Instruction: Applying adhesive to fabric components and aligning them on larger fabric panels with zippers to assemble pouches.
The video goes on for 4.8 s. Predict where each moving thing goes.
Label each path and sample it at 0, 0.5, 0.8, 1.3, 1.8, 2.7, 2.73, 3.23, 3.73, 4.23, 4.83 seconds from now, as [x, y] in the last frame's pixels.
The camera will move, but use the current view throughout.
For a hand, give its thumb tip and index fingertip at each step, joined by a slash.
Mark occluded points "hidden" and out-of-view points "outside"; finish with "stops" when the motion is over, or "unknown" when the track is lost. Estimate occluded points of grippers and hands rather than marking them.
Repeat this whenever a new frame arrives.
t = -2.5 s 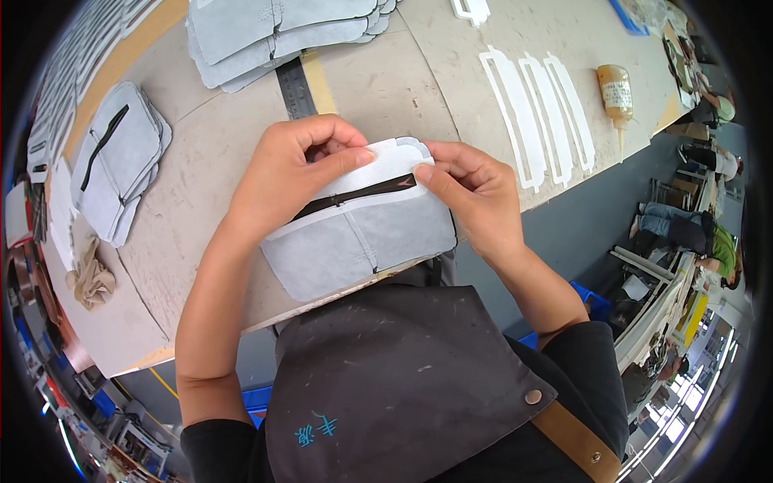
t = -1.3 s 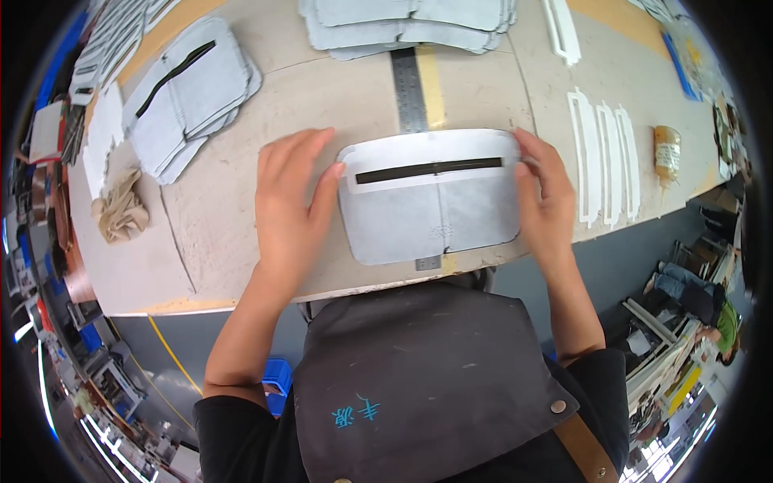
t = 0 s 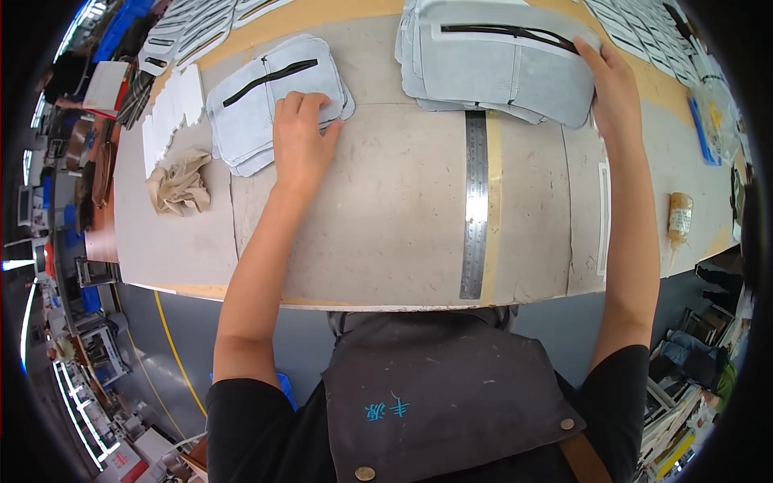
grey slotted fabric panel with white strip: [513, 63] [503, 77] stops
grey slotted fabric panel: [273, 97] [331, 109] [476, 217] [490, 228] [493, 233] [485, 233] stops
left hand: [333, 121]/[327, 102] [369, 144]/[369, 134] [443, 205]/[448, 171] [419, 189]/[408, 194] [422, 199]/[408, 202] [436, 217]/[429, 191] [451, 231]/[451, 192] [421, 255]/[413, 185] [485, 272]/[491, 197] [456, 277]/[459, 195] [578, 280]/[597, 261]
right hand: [573, 41]/[564, 40] [515, 141]/[502, 128] [517, 201]/[504, 197] [539, 197]/[540, 217] [543, 215]/[555, 193] [478, 256]/[482, 210] [477, 257]/[482, 211] [474, 261]/[481, 212] [489, 251]/[499, 204] [513, 251]/[547, 202] [612, 289]/[597, 273]

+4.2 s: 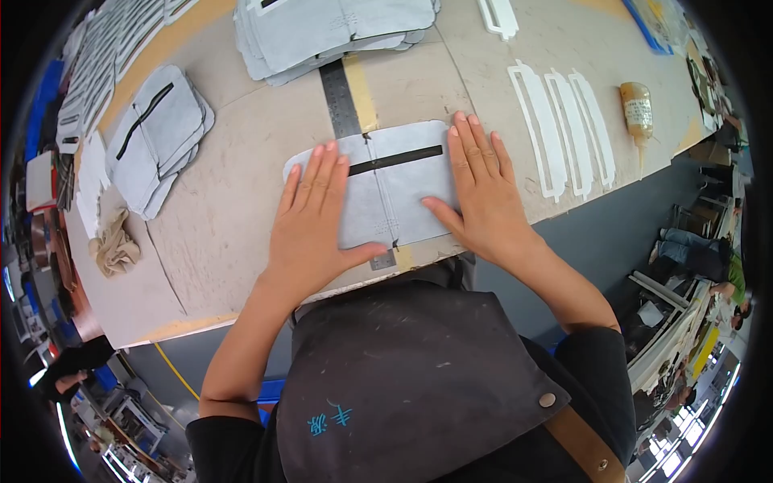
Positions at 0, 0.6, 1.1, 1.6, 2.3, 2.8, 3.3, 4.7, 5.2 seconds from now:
white slotted reinforcement strip: [540, 128] [540, 128] [538, 117] [474, 150] [367, 160] stops
left hand: [378, 245]/[345, 158] [529, 207]/[545, 180] [538, 184]/[540, 176] [397, 178]/[392, 173] [291, 176]/[287, 184] [299, 180]/[289, 187] [299, 180]/[289, 188] [293, 182]/[282, 190] [292, 182]/[281, 191]
right hand: [433, 197]/[455, 131] [575, 208]/[552, 193] [575, 198]/[549, 182] [525, 139]/[526, 105] [446, 146]/[450, 147] [452, 135]/[457, 141] [451, 134]/[456, 140] [448, 143]/[459, 146] [446, 140]/[458, 142]

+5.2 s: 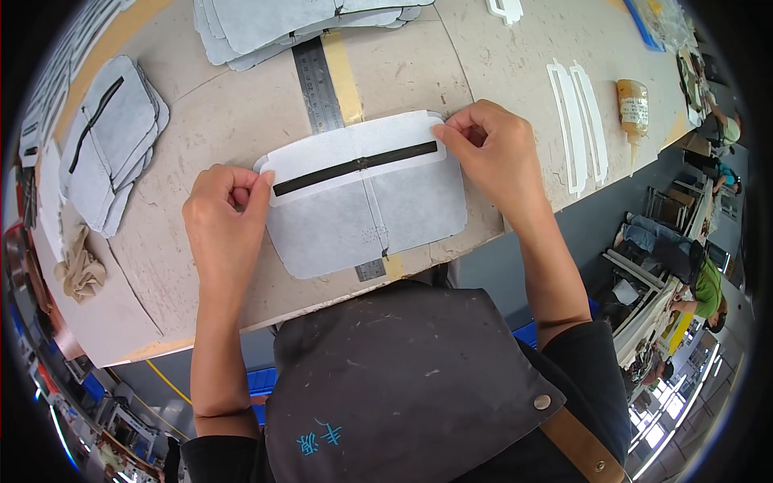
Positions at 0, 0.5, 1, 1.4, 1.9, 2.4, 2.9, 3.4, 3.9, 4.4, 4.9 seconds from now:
right hand: [439, 129]/[451, 132] [439, 133]/[453, 138] [439, 132]/[453, 137] [453, 147]/[455, 128] [464, 179]/[447, 150] [467, 176]/[455, 148] [471, 188]/[457, 156] [456, 166]/[465, 152] [463, 172]/[471, 177] [457, 188]/[443, 163] [446, 197]/[429, 167]

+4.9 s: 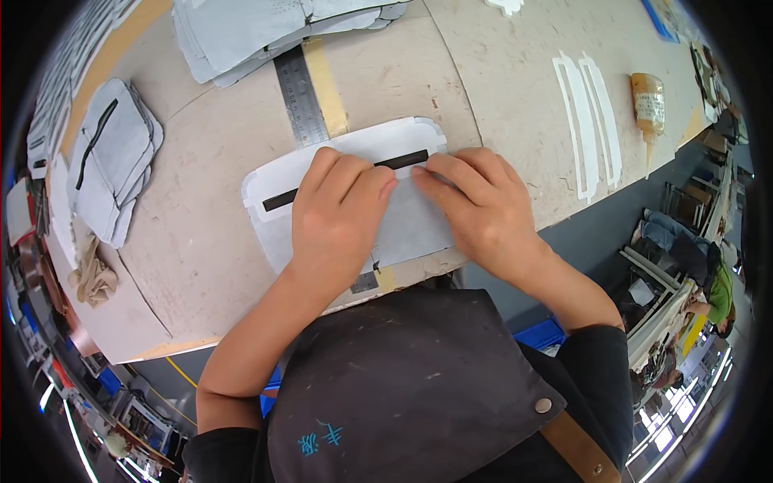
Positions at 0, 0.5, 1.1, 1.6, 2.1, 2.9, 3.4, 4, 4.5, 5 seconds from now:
white slotted reinforcement strip: [347, 153] [347, 153] [347, 153] [347, 153] [347, 153] [354, 153] [363, 165] [365, 155] [360, 156] [357, 156]
left hand: [385, 185]/[388, 177] [288, 214]/[284, 205] [290, 214]/[287, 207] [308, 228]/[312, 208] [281, 245]/[279, 222] [348, 163]/[349, 136] [358, 169]/[347, 163] [387, 137]/[369, 125] [388, 120]/[368, 126] [389, 120]/[366, 125]
right hand: [447, 204]/[427, 174] [407, 214]/[374, 189] [399, 228]/[359, 193] [367, 245]/[327, 212] [436, 221]/[426, 165] [389, 168]/[370, 129] [395, 171]/[381, 131] [436, 181]/[424, 158] [436, 185]/[423, 163] [436, 186]/[418, 156]

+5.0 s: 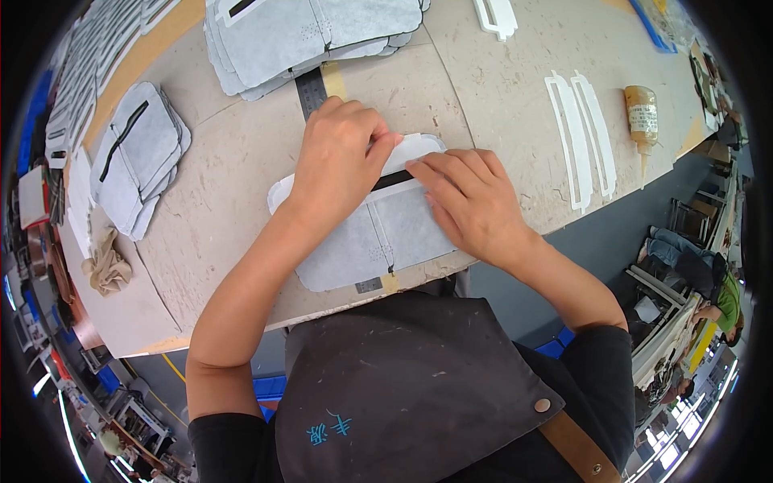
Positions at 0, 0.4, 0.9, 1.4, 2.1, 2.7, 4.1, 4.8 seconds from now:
grey slotted fabric panel: [371, 214] [371, 214] [371, 214] [371, 214] [371, 214] [371, 214] [358, 209] [348, 218]
white slotted reinforcement strip: [366, 168] [366, 169] [366, 171] [357, 172] [357, 172] [357, 172] [347, 168] [337, 181]
left hand: [395, 136]/[374, 141] [378, 151]/[365, 144] [380, 151]/[367, 141] [317, 180]/[312, 161] [375, 244]/[361, 172] [376, 239]/[365, 168] [298, 178]/[297, 175] [255, 206]/[256, 196]
right hand: [438, 198]/[421, 169] [433, 197]/[416, 169] [419, 199]/[393, 169] [394, 204]/[358, 183] [401, 199]/[376, 166] [398, 208]/[371, 163] [439, 159]/[434, 135] [433, 183]/[427, 150]

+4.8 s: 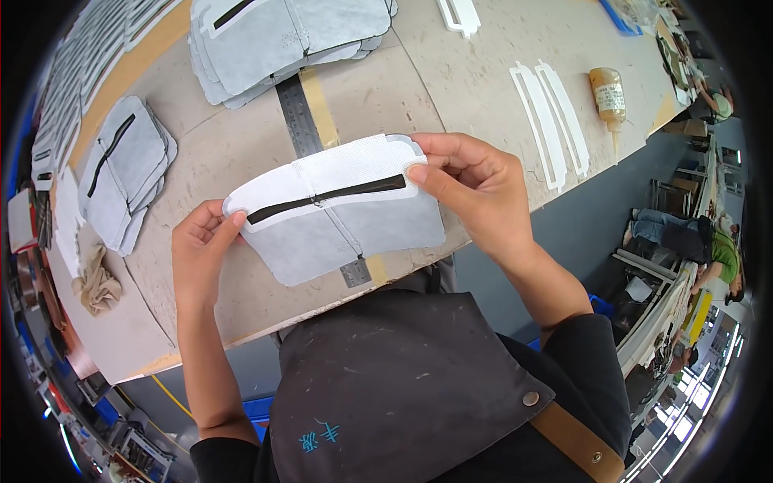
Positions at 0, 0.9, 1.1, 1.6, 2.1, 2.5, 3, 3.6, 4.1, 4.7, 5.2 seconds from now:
grey slotted fabric panel: [332, 215] [340, 205] [344, 205] [281, 231] [241, 258] stops
white slotted reinforcement strip: [319, 180] [329, 174] [332, 174] [272, 206] [226, 226] [221, 231] stops
left hand: [240, 213]/[241, 204] [234, 214]/[239, 211] [237, 219]/[242, 216] [185, 255]/[190, 252] [218, 252]/[215, 235] [273, 234]/[275, 210] [271, 239]/[274, 213] stops
right hand: [410, 172]/[402, 144] [428, 149]/[422, 128] [428, 149]/[422, 129] [372, 168]/[365, 145] [291, 194]/[271, 173] [295, 196]/[281, 182] [297, 198]/[280, 186] [299, 200]/[289, 192] [319, 210]/[294, 199] [301, 207]/[292, 196] [320, 211]/[293, 201]

